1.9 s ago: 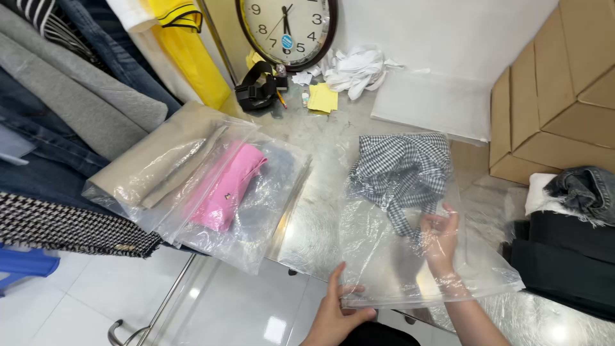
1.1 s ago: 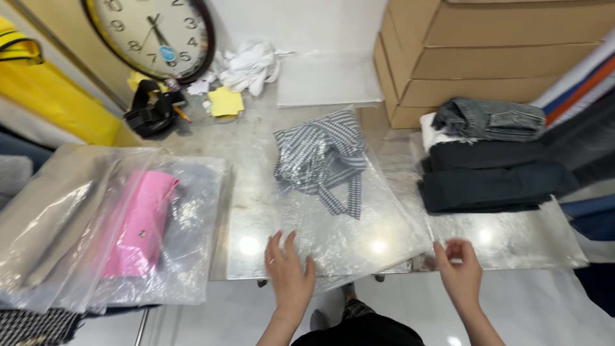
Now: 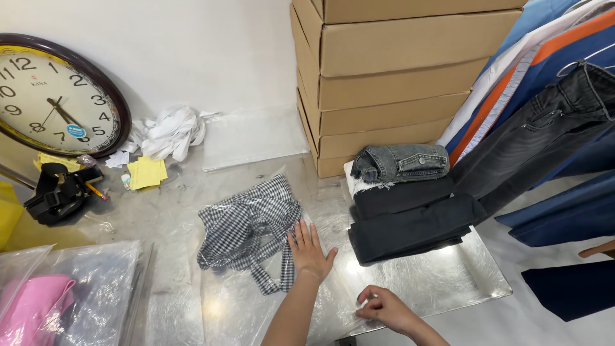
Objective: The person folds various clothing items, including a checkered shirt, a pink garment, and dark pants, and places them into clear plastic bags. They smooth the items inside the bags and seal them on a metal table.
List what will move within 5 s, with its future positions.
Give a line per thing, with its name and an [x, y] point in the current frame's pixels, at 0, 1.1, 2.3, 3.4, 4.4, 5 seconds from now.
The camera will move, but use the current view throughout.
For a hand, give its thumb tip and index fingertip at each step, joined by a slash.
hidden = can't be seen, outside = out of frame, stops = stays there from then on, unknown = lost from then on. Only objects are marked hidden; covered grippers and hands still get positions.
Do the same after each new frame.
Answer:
black and white checkered shirt: [250, 229] [250, 229] [250, 229] [260, 293] [251, 301] [274, 290]
clear plastic zip bag: [269, 264] [270, 280] [273, 284] [270, 293] [260, 293] [274, 287]
left hand: [336, 247]/[312, 224] [361, 311]/[355, 312] outside [185, 332]/outside [232, 278]/[213, 255] [190, 274]/[180, 278]
right hand: [355, 314]/[362, 306] [362, 305]/[361, 308] [353, 289]/[341, 270] [315, 280]/[315, 308] [246, 280]/[251, 247] [303, 238]/[313, 242]

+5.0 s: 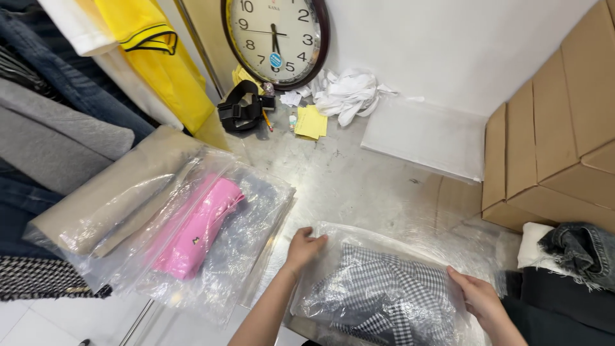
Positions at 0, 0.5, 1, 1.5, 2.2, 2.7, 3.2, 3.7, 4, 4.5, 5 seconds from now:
black and white checkered shirt: [389, 296] [383, 238] [372, 263] [368, 254] [368, 254] [362, 247] [303, 218] [124, 189] [131, 177] stops
clear plastic zip bag: [384, 290] [383, 244] [368, 274] [367, 264] [367, 264] [355, 250] [299, 222] [127, 203] [134, 182] stops
left hand: [326, 235]/[310, 229] [307, 251]/[319, 229] [346, 265]/[345, 251] [372, 264]/[362, 231] [361, 260]/[351, 230] [301, 248]/[290, 255] [247, 234]/[233, 238] [52, 253]/[63, 249] [32, 261]/outside [322, 249]/[322, 231] [347, 223]/[339, 198]
right hand: [448, 269]/[450, 276] [474, 281]/[474, 279] [425, 275]/[436, 263] [375, 258]/[384, 232] [374, 258]/[387, 232] unknown

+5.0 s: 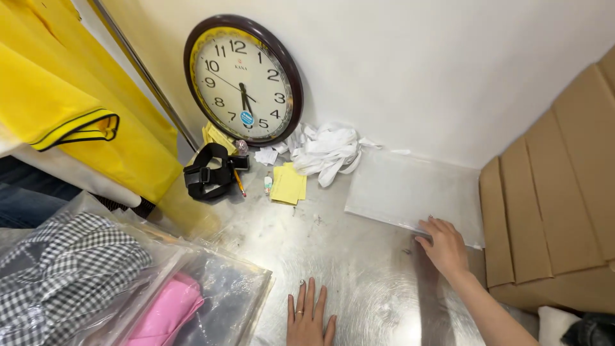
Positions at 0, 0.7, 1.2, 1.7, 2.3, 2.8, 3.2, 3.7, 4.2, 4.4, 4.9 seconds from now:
clear plastic zip bag: [415, 197] [403, 266] outside outside outside outside outside outside outside outside outside
left hand: [335, 315]/[324, 286] [343, 310]/[330, 291] [298, 340]/[295, 320] [297, 334]/[292, 313] outside/[337, 328] outside outside outside [419, 295]/[435, 317] [425, 296]/[426, 301] outside
right hand: [419, 237]/[420, 222] [405, 319]/[395, 322] outside outside outside outside outside outside outside outside outside

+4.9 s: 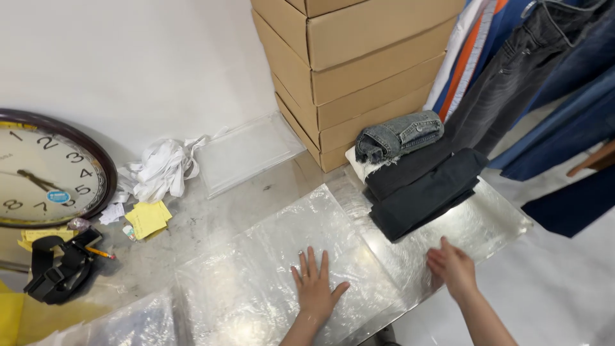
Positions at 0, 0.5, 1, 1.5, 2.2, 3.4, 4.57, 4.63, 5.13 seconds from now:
clear plastic zip bag: [288, 279] [288, 279] [291, 293] [300, 301] [294, 327] [335, 251] [290, 269] [289, 271] [280, 277]
folded dark pants: [428, 195] [432, 189] [470, 202] [392, 207] [375, 250] [328, 249] [279, 228] [271, 225] [249, 222]
left hand: [348, 282]/[324, 251] [341, 270]/[327, 260] [369, 253]/[363, 255] [366, 285]/[365, 279] [329, 258]/[320, 246] [410, 236]/[400, 228] outside/[286, 325] outside/[289, 335] unknown
right hand: [442, 238]/[439, 248] [421, 182]/[432, 194] [456, 214]/[451, 202] [388, 206]/[382, 196] [368, 260]/[359, 246] [323, 211]/[333, 223] [283, 205]/[281, 209] [279, 203]/[274, 207] [271, 213]/[264, 218]

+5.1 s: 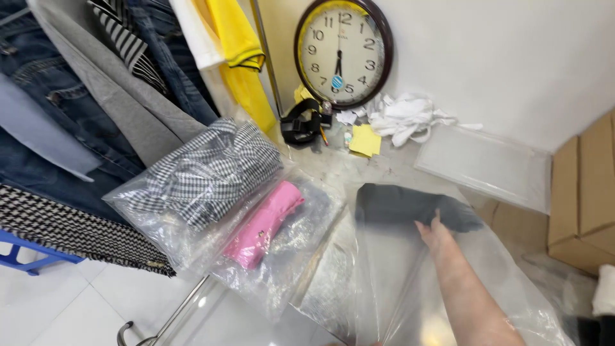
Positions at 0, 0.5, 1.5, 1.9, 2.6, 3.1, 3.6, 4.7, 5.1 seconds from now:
clear plastic zip bag: [449, 279] [425, 273] [434, 304] [427, 307] [422, 313] [448, 310] [464, 309] [436, 292] [430, 289]
folded dark pants: [413, 207] [408, 206] [417, 232] stops
right hand: [439, 220]/[427, 217] [430, 209]/[438, 218] outside outside outside outside outside [506, 295]/[495, 261] [493, 343]/[482, 310]

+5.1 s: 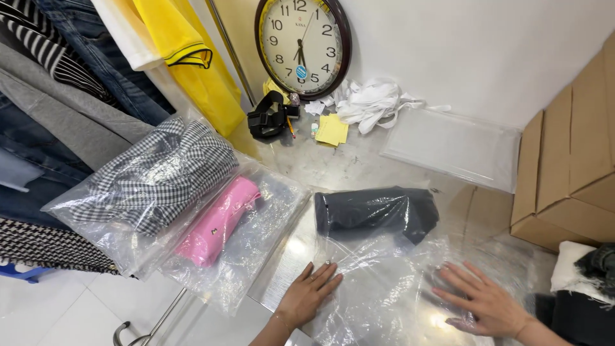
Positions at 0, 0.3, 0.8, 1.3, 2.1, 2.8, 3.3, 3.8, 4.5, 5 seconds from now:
clear plastic zip bag: [389, 269] [392, 285] [421, 319] [425, 336] [400, 329] [405, 324] [419, 280] [416, 276] [442, 288] [420, 269]
folded dark pants: [376, 212] [376, 212] [412, 306] [405, 316] [405, 316] [403, 314] [420, 271] [420, 268] [430, 286] [414, 266]
left hand: [331, 294]/[344, 276] [308, 306]/[326, 300] [334, 337]/outside [355, 336]/[332, 310] [404, 313]/[378, 282] [330, 279]/[316, 270] [323, 293]/[317, 283] [335, 260]/[334, 253] [324, 278]/[323, 267] [312, 258]/[308, 237]
right hand: [447, 318]/[432, 286] [477, 325]/[444, 308] [511, 332]/outside [483, 327]/[488, 293] [406, 310]/[406, 277] [460, 265]/[459, 263] [509, 252]/[506, 249] [511, 262]/[503, 257] [552, 252]/[568, 239] [531, 238]/[537, 226]

